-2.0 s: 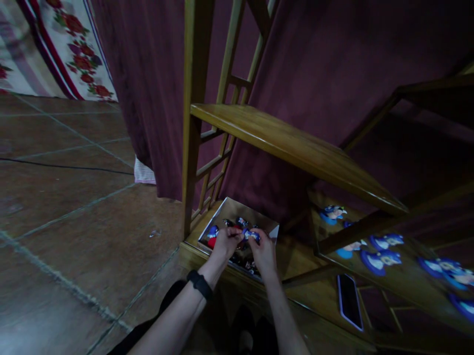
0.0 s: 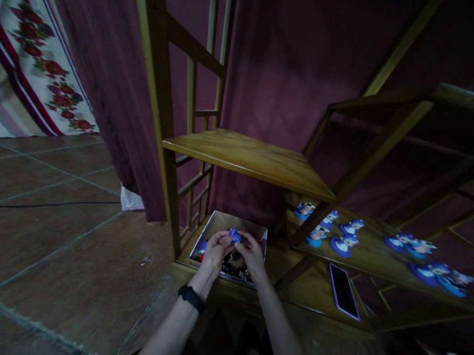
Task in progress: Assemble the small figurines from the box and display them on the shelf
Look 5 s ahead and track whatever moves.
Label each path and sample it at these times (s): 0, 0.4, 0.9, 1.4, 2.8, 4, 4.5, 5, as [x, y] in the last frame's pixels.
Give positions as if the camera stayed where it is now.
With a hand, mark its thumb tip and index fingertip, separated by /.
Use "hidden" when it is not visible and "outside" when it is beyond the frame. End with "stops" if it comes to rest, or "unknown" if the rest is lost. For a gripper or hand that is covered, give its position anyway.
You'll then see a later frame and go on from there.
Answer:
small purple and white figurine: [235, 236] [238, 235] [237, 235] [232, 237] [236, 247] [243, 333] [235, 331] [241, 344]
left hand: [234, 238]/[231, 235] [237, 236]/[234, 229] [237, 239]/[233, 236] [232, 241]/[227, 237] [233, 249]/[232, 248] [243, 352]/[237, 317] [232, 332]/[230, 323] [238, 351]/[235, 331]
right hand: [237, 244]/[238, 234] [242, 239]/[242, 233] [243, 240]/[243, 239] [238, 241]/[236, 239] [244, 254]/[241, 249] [248, 350]/[247, 320] [248, 345]/[245, 318] [253, 344]/[249, 324]

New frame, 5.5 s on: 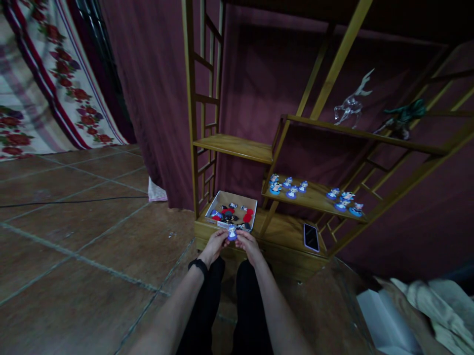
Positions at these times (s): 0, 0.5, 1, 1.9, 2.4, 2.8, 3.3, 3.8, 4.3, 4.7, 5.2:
right hand: [238, 236]/[236, 232] [239, 233]/[238, 236] [243, 232]/[241, 236] [241, 232]/[238, 245] [236, 238]/[237, 233] [235, 237]/[236, 236] [235, 237]/[235, 237] [235, 237]/[235, 237] [234, 238]/[235, 235] stops

